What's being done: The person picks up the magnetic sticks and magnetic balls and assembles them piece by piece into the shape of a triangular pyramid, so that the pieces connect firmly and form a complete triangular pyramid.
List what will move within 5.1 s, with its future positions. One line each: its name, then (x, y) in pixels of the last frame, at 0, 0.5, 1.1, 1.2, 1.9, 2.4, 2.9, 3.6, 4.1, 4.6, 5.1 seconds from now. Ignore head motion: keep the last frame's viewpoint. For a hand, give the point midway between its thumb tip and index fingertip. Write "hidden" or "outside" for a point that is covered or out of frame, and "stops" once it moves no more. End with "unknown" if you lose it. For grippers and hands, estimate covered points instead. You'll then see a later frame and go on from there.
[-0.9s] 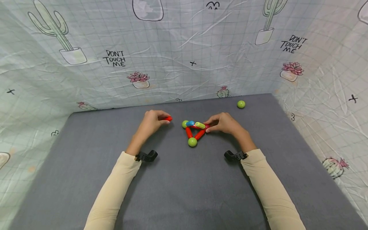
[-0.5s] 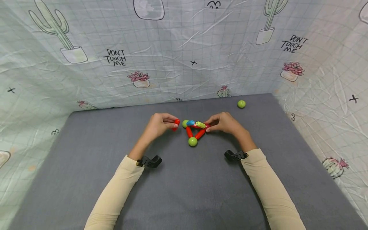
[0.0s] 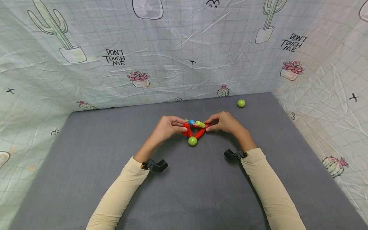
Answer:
red magnetic stick: (186, 129) (192, 131) stops
green magnetic ball: (241, 103) (241, 103) (241, 103) (241, 103) (241, 103) (241, 103) (241, 103) (241, 103) (241, 103) (238, 104) (227, 103)
left hand: (186, 127) (192, 131) (193, 130) (193, 130) (185, 124) stops
right hand: (204, 127) (205, 127) (205, 127) (205, 127) (205, 127) (205, 127) (205, 127) (222, 106) (242, 102) (237, 104) (226, 104)

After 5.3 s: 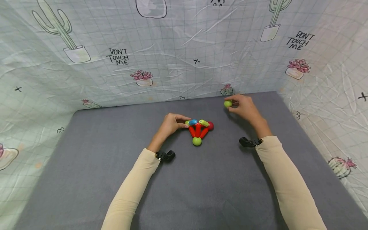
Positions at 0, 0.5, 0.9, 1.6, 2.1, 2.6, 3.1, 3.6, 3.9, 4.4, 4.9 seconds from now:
green magnetic ball: (228, 103) (220, 107) (214, 110) (206, 114) (202, 115) (199, 117) stops
left hand: (188, 123) (188, 123) (188, 123) (188, 123) (188, 123) (188, 123) (188, 123) (189, 123) (189, 121) (189, 130) (194, 141)
right hand: (226, 104) (218, 109) (211, 111) (204, 115) (199, 117) (197, 119) (195, 119) (198, 120) (206, 124) (209, 126) (208, 126)

